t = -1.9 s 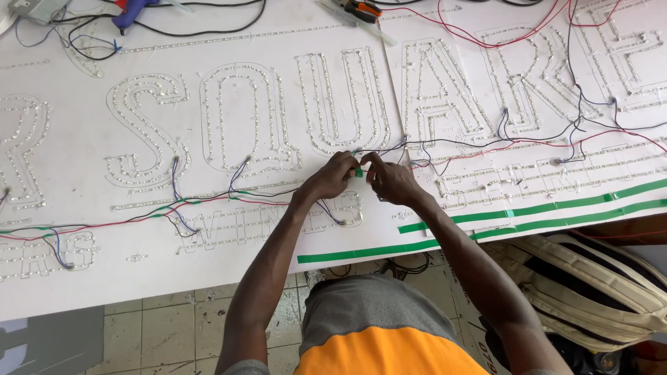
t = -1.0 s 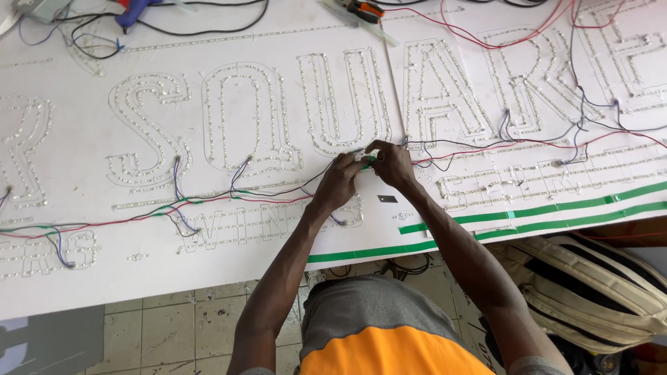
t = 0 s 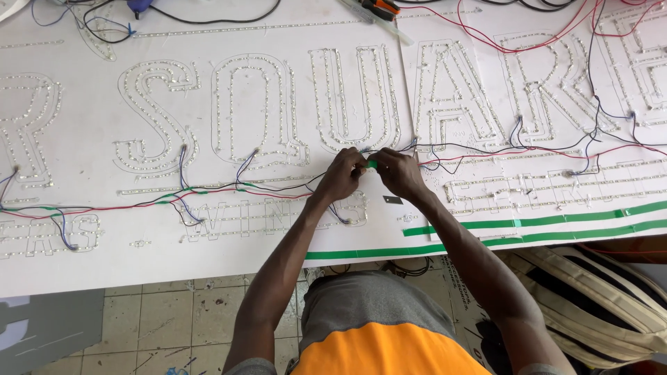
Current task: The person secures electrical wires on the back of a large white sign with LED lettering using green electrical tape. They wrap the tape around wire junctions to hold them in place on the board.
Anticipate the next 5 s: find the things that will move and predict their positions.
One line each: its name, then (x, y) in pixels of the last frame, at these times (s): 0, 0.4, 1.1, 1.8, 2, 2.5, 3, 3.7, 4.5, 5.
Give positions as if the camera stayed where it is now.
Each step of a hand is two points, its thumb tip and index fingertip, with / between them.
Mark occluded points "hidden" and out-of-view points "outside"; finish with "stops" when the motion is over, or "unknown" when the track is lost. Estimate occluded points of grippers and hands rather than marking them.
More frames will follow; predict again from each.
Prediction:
short piece of green tape: (372, 165) (372, 162) (370, 168) (369, 161) (368, 167) (371, 179) (367, 166) (367, 175) stops
left hand: (366, 171)/(366, 169) (364, 173)/(374, 169) (365, 168)/(367, 169) (365, 171)/(371, 172) (363, 169)/(368, 169) (371, 175)/(374, 175) (363, 158)/(370, 160) (359, 175)/(370, 169) (369, 170)/(367, 160) (368, 176)/(366, 176)
right hand: (375, 164)/(370, 161) (375, 163)/(372, 163) (376, 166)/(371, 168) (374, 166)/(375, 158) (374, 170)/(368, 162) (383, 173)/(374, 172) (374, 170)/(373, 168) (374, 175)/(372, 183) (376, 175)/(376, 176) (372, 175)/(376, 176)

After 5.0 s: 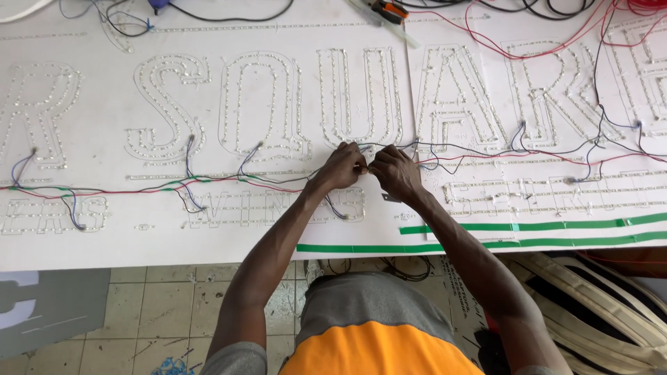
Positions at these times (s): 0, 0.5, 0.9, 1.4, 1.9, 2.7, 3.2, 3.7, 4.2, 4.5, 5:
short piece of green tape: (318, 249) (318, 249) (318, 249) (318, 249) (318, 249) (318, 249) (316, 242) (357, 224) (373, 217) (352, 198) (309, 195)
red and black wires: (365, 169) (328, 165) (303, 180) stops
left hand: (365, 171)/(364, 171) (345, 166)/(337, 148) (279, 208)/(276, 200) (266, 218)/(268, 212) (289, 213)/(293, 213) (286, 211)/(293, 216) (285, 241)/(287, 235) (329, 227)/(334, 208) (365, 213)/(370, 212) (347, 202)/(345, 201) (294, 196)/(293, 194)
right hand: (369, 170)/(373, 172) (462, 130)/(473, 151) (317, 238)/(309, 233) (297, 238)/(292, 239) (299, 236)/(294, 238) (302, 238)/(295, 235) (299, 241)/(301, 237) (348, 215)/(347, 217) (368, 205)/(364, 191) (347, 213)/(346, 195) (297, 203)/(297, 197)

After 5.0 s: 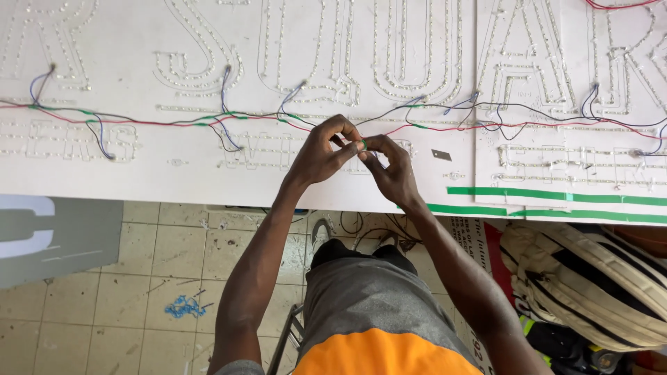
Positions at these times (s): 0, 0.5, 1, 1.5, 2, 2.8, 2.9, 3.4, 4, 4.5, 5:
short piece of green tape: (364, 147) (369, 156) (372, 145) (356, 153) (354, 146) (360, 135) (364, 134) (357, 128) (349, 130) (360, 140) (363, 139)
left hand: (359, 144)/(358, 141) (345, 135)/(344, 126) (358, 133)/(355, 132) (345, 135)/(354, 116) (340, 139)/(351, 123) (348, 138)/(350, 142) (350, 140)/(351, 138) (350, 139)/(353, 140) (354, 132)/(355, 134) (355, 129)/(347, 139) (357, 125)/(348, 132)
right hand: (359, 153)/(359, 146) (371, 144)/(368, 147) (371, 138)/(369, 140) (352, 144)/(350, 146) (352, 139)/(351, 142) (367, 117)/(362, 125) (361, 112)/(359, 122) (358, 113)/(355, 123) (360, 138)/(354, 129) (358, 145)/(362, 133) (368, 142)/(364, 139)

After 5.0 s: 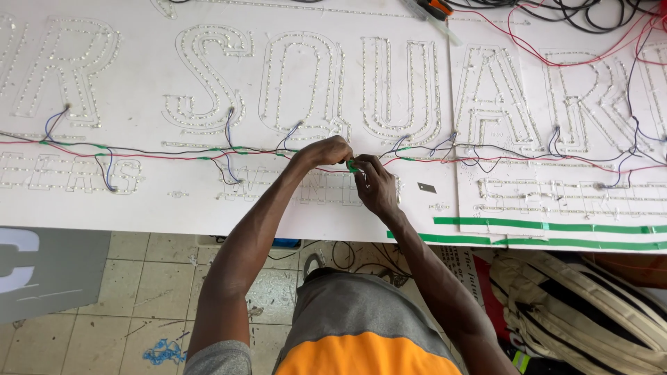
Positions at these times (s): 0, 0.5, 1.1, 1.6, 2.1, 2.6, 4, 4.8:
short piece of green tape: (352, 167) (344, 176) (347, 169) (354, 147) (351, 148) (349, 165) (350, 146) (347, 152)
right hand: (356, 169)/(353, 166) (341, 199)/(341, 200) (343, 165)/(342, 164) (360, 139)/(354, 140) (353, 141)/(358, 126) (358, 170)/(363, 142) (358, 145)/(352, 142) (379, 122)/(377, 122)

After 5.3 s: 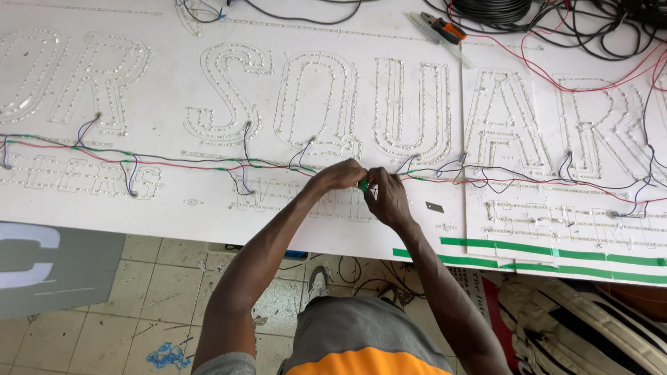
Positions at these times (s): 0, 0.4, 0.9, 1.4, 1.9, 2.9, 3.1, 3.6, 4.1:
short piece of green tape: (363, 184) (361, 185) (368, 174) (372, 174) (369, 174) (356, 178) (360, 181) (367, 185) (359, 178)
left hand: (366, 172)/(359, 186) (366, 168)/(356, 185) (357, 179)/(358, 183) (366, 171)/(373, 163) (342, 126)/(338, 128) (361, 181)/(363, 178) (359, 187)/(361, 185) (363, 182)/(368, 180) (355, 171)/(357, 178)
right hand: (368, 189)/(369, 178) (363, 188)/(365, 179) (368, 170)/(362, 172) (366, 174)/(364, 175) (367, 170)/(363, 169) (367, 184)/(363, 169) (369, 185)/(364, 178) (370, 183)/(368, 177) (362, 187)/(365, 174)

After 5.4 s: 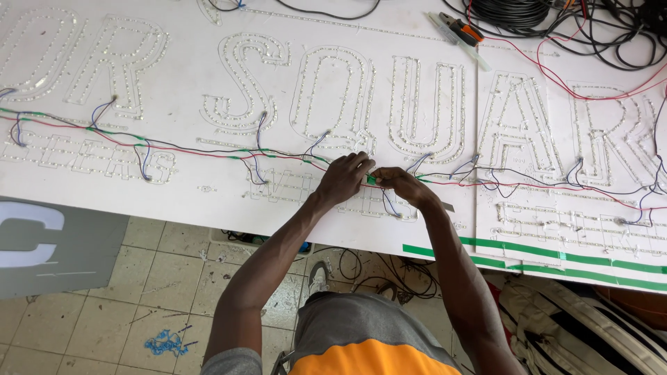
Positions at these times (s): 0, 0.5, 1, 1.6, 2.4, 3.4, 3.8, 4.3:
right hand: (380, 183)/(372, 184) (380, 179)/(370, 179) (381, 176)/(372, 179) (376, 180)/(376, 176) (377, 181)/(372, 186) (366, 182)/(376, 175) (369, 177)/(370, 170) (377, 180)/(372, 185)

